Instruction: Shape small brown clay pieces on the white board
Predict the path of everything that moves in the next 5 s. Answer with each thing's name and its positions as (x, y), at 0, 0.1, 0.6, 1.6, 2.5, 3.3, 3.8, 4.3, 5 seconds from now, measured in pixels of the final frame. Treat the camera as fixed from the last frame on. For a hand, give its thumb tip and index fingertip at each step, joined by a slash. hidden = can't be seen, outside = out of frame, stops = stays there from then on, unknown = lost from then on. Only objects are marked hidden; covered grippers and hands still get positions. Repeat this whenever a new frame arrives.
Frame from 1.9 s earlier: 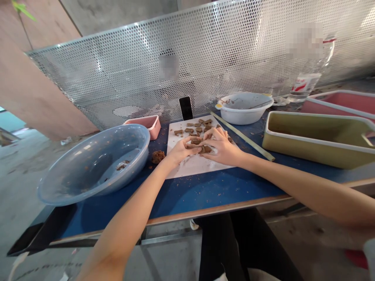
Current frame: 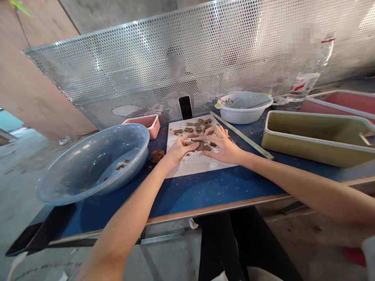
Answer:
left hand: (201, 144)/(198, 137) (201, 144)/(199, 137) (205, 153)/(203, 140) (205, 151)/(202, 140) (200, 147)/(204, 138) stops

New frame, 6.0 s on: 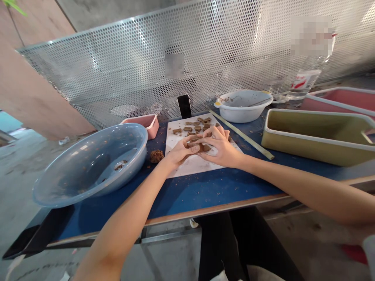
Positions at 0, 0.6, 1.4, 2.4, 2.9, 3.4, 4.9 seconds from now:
left hand: (201, 148)/(202, 138) (201, 149)/(201, 138) (200, 149)/(203, 138) (200, 147)/(203, 138) (200, 146)/(201, 133) (197, 140)/(198, 132) (193, 135)/(193, 134)
right hand: (200, 152)/(197, 145) (200, 153)/(197, 146) (201, 153)/(195, 144) (218, 133)/(214, 131) (285, 131)/(284, 134) unknown

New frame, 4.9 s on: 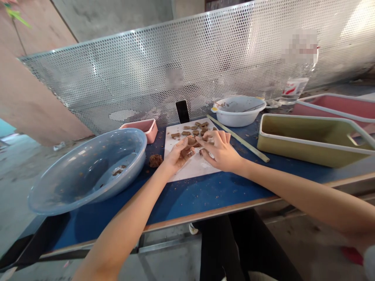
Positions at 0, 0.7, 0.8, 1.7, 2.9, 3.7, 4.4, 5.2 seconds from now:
left hand: (191, 139)/(191, 138) (189, 137)/(189, 140) (189, 137)/(189, 139) (192, 138)/(192, 140) (200, 154)/(199, 138) (200, 157)/(204, 142) (200, 157)/(204, 143) (198, 151)/(202, 142)
right hand: (203, 152)/(192, 135) (202, 155)/(188, 144) (203, 155)/(187, 144) (202, 157)/(186, 149) (203, 152)/(197, 146) (201, 160)/(198, 151) (200, 159)/(197, 151) (201, 156)/(195, 145)

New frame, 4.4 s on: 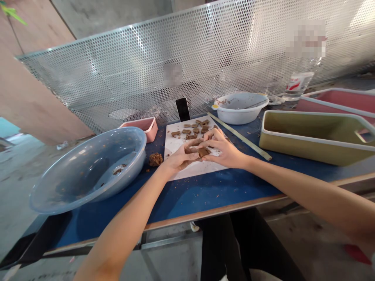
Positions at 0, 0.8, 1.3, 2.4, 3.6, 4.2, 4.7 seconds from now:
left hand: (200, 156)/(204, 141) (198, 150)/(203, 141) (195, 148)/(198, 139) (197, 150)/(200, 137) (197, 149)/(202, 138) stops
right hand: (200, 158)/(198, 150) (201, 155)/(195, 144) (207, 155)/(193, 146) (202, 150)/(198, 139) (205, 150)/(197, 146) stops

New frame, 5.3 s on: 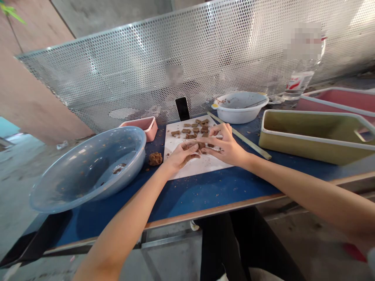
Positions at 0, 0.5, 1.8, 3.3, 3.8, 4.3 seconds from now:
left hand: (199, 146)/(201, 146) (198, 144)/(201, 147) (193, 147)/(200, 148) (205, 156)/(205, 149) (207, 153)/(201, 144) (207, 152)/(201, 144)

